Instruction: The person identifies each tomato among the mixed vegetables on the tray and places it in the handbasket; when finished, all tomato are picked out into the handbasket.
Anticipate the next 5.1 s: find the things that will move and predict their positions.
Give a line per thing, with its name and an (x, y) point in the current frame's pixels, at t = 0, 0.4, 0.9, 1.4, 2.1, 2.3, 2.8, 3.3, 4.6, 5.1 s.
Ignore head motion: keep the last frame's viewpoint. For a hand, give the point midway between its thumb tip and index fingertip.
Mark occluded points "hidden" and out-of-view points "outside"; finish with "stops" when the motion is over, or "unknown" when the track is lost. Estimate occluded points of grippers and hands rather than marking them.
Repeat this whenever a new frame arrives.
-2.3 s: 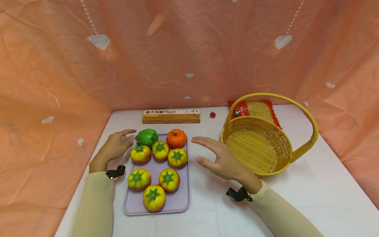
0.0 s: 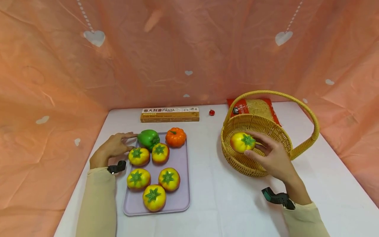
yellow-red tomato: (242, 142) (247, 144) (233, 145) (232, 140) stops
yellow-red tomato: (169, 180) (169, 180) (169, 180) (169, 180) (169, 180) (169, 180) (166, 177) (182, 172) (239, 150) (238, 150)
right hand: (242, 143) (246, 144) (235, 143) (235, 143) (193, 164) (182, 175) (164, 179) (181, 171) (238, 149) (235, 151)

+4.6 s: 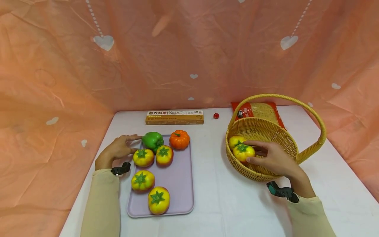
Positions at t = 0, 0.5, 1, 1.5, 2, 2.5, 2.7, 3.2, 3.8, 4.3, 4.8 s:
yellow-red tomato: (159, 200) (159, 200) (159, 200) (159, 200) (159, 200) (159, 201) (158, 201) (182, 189) (239, 166) (260, 160) (248, 156)
right hand: (243, 153) (240, 154) (243, 151) (212, 169) (172, 203) (155, 202) (154, 201) (179, 189) (238, 165) (258, 158) (247, 155)

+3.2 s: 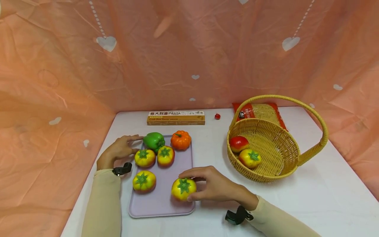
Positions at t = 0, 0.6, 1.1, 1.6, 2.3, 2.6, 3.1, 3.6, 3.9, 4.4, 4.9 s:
yellow-red tomato: (184, 189) (241, 167) (261, 161) (249, 156) (247, 158) stops
right hand: (181, 190) (239, 166) (259, 159) (248, 156) (244, 152) (238, 154) (193, 169) (156, 183) (145, 184) (144, 179) (136, 181)

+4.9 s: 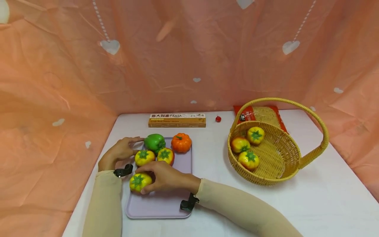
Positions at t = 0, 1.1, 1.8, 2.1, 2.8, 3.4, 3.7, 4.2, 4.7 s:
yellow-red tomato: (140, 183) (237, 165) (259, 165) (250, 161) stops
right hand: (136, 182) (237, 163) (257, 162) (248, 161) (249, 153) (216, 155) (190, 155) (165, 157) (161, 158)

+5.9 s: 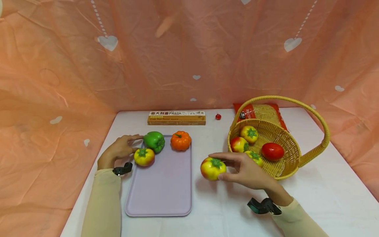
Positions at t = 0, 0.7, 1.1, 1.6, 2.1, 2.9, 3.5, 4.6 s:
yellow-red tomato: (213, 169) (262, 150) (261, 144) stops
right hand: (212, 167) (261, 148) (259, 143) (255, 140) (214, 146) (156, 151) (146, 155) (142, 159)

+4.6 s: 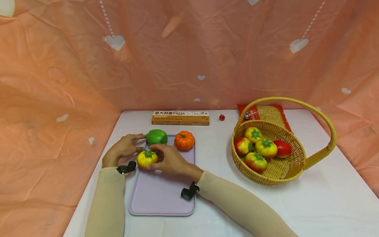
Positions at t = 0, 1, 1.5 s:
yellow-red tomato: (147, 159) (228, 159) (273, 157)
right hand: (146, 158) (226, 159) (270, 157)

